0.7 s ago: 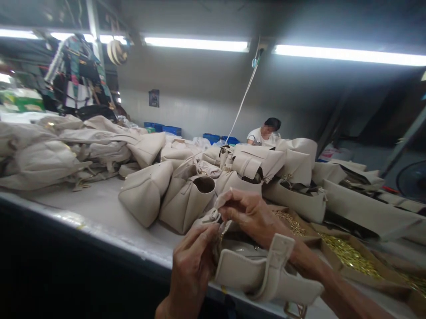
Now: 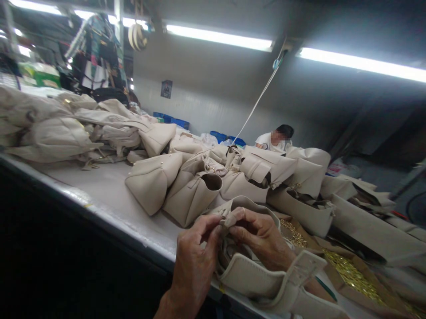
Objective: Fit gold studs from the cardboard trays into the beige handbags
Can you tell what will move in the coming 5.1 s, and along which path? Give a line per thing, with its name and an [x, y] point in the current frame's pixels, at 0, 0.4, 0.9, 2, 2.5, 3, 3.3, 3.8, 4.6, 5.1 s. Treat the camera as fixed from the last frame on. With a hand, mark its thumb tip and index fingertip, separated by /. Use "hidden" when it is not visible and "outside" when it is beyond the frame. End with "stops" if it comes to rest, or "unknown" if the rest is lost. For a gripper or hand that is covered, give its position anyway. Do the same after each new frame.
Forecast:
beige handbag with flap: [263, 270] [261, 267] [262, 275] [270, 279] [255, 239] [243, 250] [242, 252] [240, 258] [238, 259] [235, 260]
small gold stud: [223, 223] [222, 221] [227, 225] [233, 242] [227, 227] [207, 212] [203, 218] hidden hidden hidden
left hand: [222, 224]/[225, 221] [222, 224]/[224, 222] [224, 226]/[227, 222] [210, 243]/[223, 224] [196, 233]/[208, 217] [193, 222]/[198, 213] [192, 217]/[197, 217] [192, 212]/[200, 215] [194, 219]/[201, 218] [195, 220]/[202, 217]
right hand: [228, 228]/[227, 230] [225, 224]/[227, 225] [227, 223]/[229, 228] [233, 239]/[233, 246] [228, 226]/[222, 240] [205, 211]/[205, 219] [202, 222]/[204, 229] [200, 232]/[196, 238] [198, 234]/[198, 236] [200, 233]/[202, 237]

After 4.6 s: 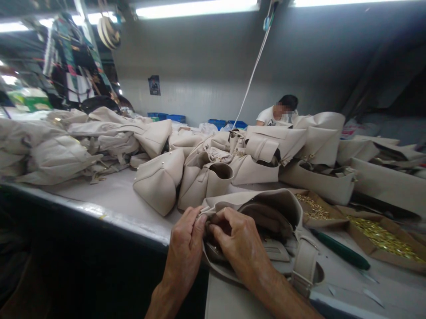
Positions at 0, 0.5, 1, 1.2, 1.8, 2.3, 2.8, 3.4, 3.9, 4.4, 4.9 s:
beige handbag with flap: [260, 246] [256, 248] [256, 254] [256, 254] [254, 250] [260, 243] [260, 240] [257, 233] [259, 233] [272, 268] [250, 274]
left hand: [205, 213]/[213, 210] [207, 214]/[214, 209] [210, 216]/[214, 210] [210, 215]/[213, 208] [211, 211]/[215, 205] [218, 209]/[219, 207] [224, 216]/[218, 211] [227, 210]/[222, 207] [227, 212]/[225, 209] [284, 167]/[284, 160] [287, 191]/[282, 191]
right hand: [213, 228]/[213, 230] [215, 226]/[217, 230] [216, 223]/[221, 230] [216, 225]/[222, 230] [213, 220]/[220, 224] [220, 219]/[231, 221] [228, 215]/[233, 217] [232, 213]/[231, 212] [235, 221]/[232, 215] [347, 212]/[338, 170] [267, 251]/[266, 222]

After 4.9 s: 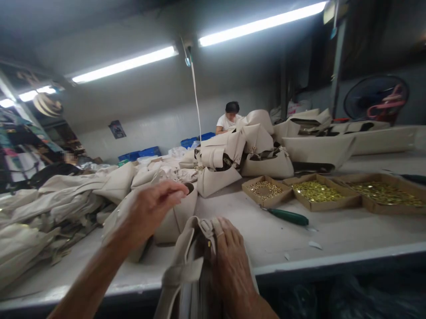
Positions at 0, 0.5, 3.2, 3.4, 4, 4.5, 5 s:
beige handbag with flap: [203, 275] [191, 290] hidden hidden hidden [221, 263] [216, 266]
small gold stud: hidden hidden hidden hidden hidden [251, 197] [255, 221]
left hand: [183, 199]/[189, 198] [186, 240]/[188, 256] unknown
right hand: [217, 247]/[211, 223] [206, 250]/[199, 229] [257, 187]/[260, 187] [258, 187]/[261, 188] [255, 190]/[256, 187] [253, 199]/[253, 199] [257, 222]/[257, 223]

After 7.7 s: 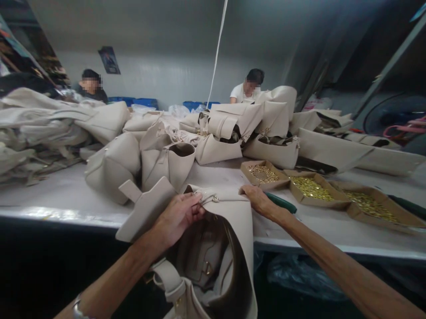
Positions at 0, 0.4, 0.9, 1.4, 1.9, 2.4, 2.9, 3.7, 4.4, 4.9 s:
beige handbag with flap: [203, 253] [207, 254] [209, 239] [215, 236] [220, 237] [220, 237] [220, 236] [222, 247] [222, 241] [222, 242]
small gold stud: [235, 184] [228, 177] [215, 188] hidden hidden hidden hidden hidden hidden hidden
left hand: [207, 193]/[202, 199] [212, 197]/[207, 203] [210, 191]/[208, 198] [211, 188]/[209, 197] [216, 188]/[213, 199] [212, 185]/[211, 196] [214, 186]/[214, 196] [213, 187]/[213, 194] [212, 187]/[212, 198] [214, 187]/[215, 194]
right hand: [243, 195]/[242, 197] [232, 179]/[231, 181] [218, 187]/[217, 191] [220, 185]/[222, 189] [220, 189]/[223, 192] [213, 185]/[218, 187] [216, 186]/[222, 189] stops

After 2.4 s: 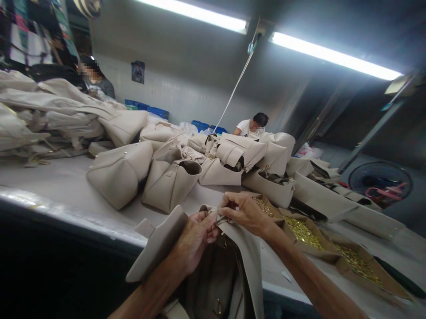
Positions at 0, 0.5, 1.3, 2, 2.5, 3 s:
beige handbag with flap: [213, 268] [213, 266] [212, 280] [212, 273] stops

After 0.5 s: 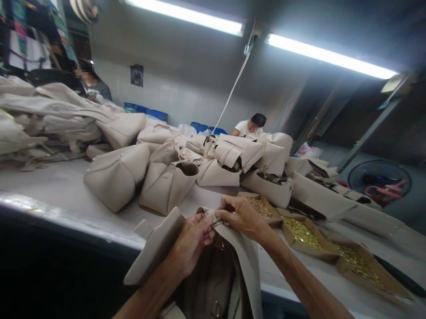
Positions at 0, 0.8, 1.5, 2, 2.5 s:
beige handbag with flap: [210, 268] [209, 282] [210, 274] stops

